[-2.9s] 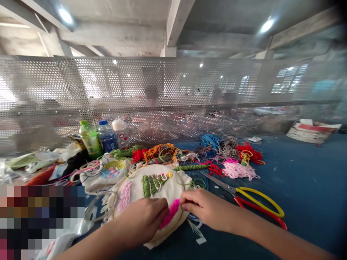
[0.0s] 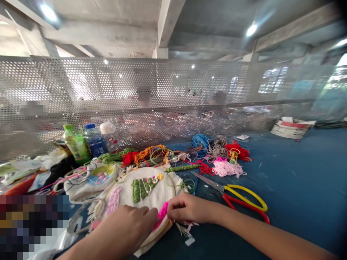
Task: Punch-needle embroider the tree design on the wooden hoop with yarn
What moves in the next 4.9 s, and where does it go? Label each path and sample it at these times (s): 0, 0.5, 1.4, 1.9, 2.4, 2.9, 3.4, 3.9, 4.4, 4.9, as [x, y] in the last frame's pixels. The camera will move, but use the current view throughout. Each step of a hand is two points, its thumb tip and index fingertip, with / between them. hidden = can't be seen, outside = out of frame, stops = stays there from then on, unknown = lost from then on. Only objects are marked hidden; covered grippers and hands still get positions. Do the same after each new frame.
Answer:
pink punch needle: hidden hidden hidden hidden hidden hidden hidden [98, 225] [144, 217] [110, 163]
left hand: [148, 223]/[150, 227] [150, 221]/[150, 225] [158, 220]/[155, 229] [154, 219]/[153, 228] [159, 218]/[156, 229] [158, 213]/[153, 227] [161, 214]/[154, 225] [157, 214]/[148, 227] [139, 161]/[141, 183] [93, 130]/[99, 130]
right hand: [167, 220]/[171, 226] [166, 222]/[170, 230] [171, 207]/[179, 218] [170, 208]/[172, 218] [166, 216]/[167, 223] [171, 207]/[174, 213] [166, 213]/[167, 220] [165, 217]/[165, 219] [154, 257]/[144, 234] outside

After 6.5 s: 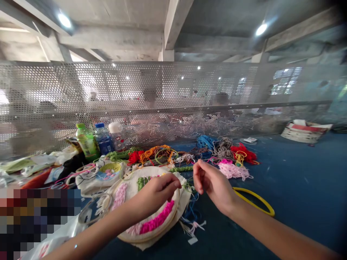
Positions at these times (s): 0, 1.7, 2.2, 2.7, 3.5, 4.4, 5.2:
left hand: [179, 184]/[179, 193] [152, 178]/[154, 189] [154, 181]/[155, 192] [156, 188]/[157, 201] [158, 201]/[157, 210] [157, 211]/[154, 217] [166, 228]/[165, 237]

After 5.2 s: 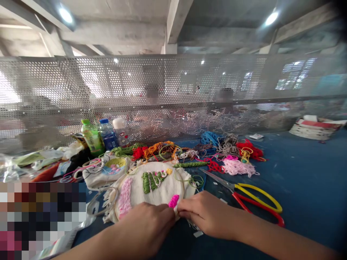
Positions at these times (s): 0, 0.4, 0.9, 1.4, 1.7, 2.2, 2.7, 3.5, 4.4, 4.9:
left hand: [172, 221]/[171, 229] [170, 216]/[167, 223] [160, 214]/[165, 219] [169, 220]/[168, 221] [172, 219]/[168, 219] [169, 229]/[169, 233] [170, 221]/[168, 226] [172, 226]/[171, 239] [176, 216]/[171, 221] [166, 201]/[165, 206]
right hand: [182, 215]/[181, 222] [181, 210]/[186, 217] [182, 203]/[182, 207] [176, 216]/[179, 221] [175, 216]/[176, 221] [176, 223]/[173, 233] [181, 215]/[188, 222] [177, 222]/[186, 232] [180, 210]/[181, 218] [180, 199]/[176, 203]

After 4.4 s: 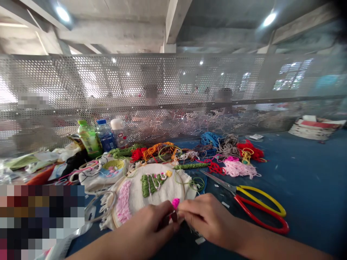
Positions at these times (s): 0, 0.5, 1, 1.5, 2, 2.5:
left hand: [177, 223]/[172, 227] [166, 207]/[165, 211] [163, 225]/[165, 228] [166, 222]/[166, 225] [169, 221]/[168, 222] [171, 218]/[168, 221]
right hand: [181, 217]/[183, 224] [182, 205]/[177, 208] [183, 217]/[177, 221] [182, 211]/[184, 219] [178, 214]/[178, 221] [182, 209]/[187, 214]

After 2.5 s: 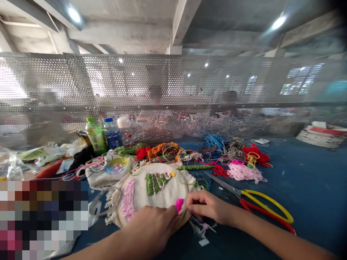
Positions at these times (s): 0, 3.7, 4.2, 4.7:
pink punch needle: hidden [175, 185] [177, 187] [169, 196]
strand of green yarn: [201, 184] [201, 184] [201, 184] [188, 178]
left hand: [175, 217]/[172, 220] [159, 168]/[163, 172] [157, 181]/[162, 185] [155, 192]/[154, 198]
right hand: [187, 208]/[191, 214] [200, 188]/[191, 198] unknown

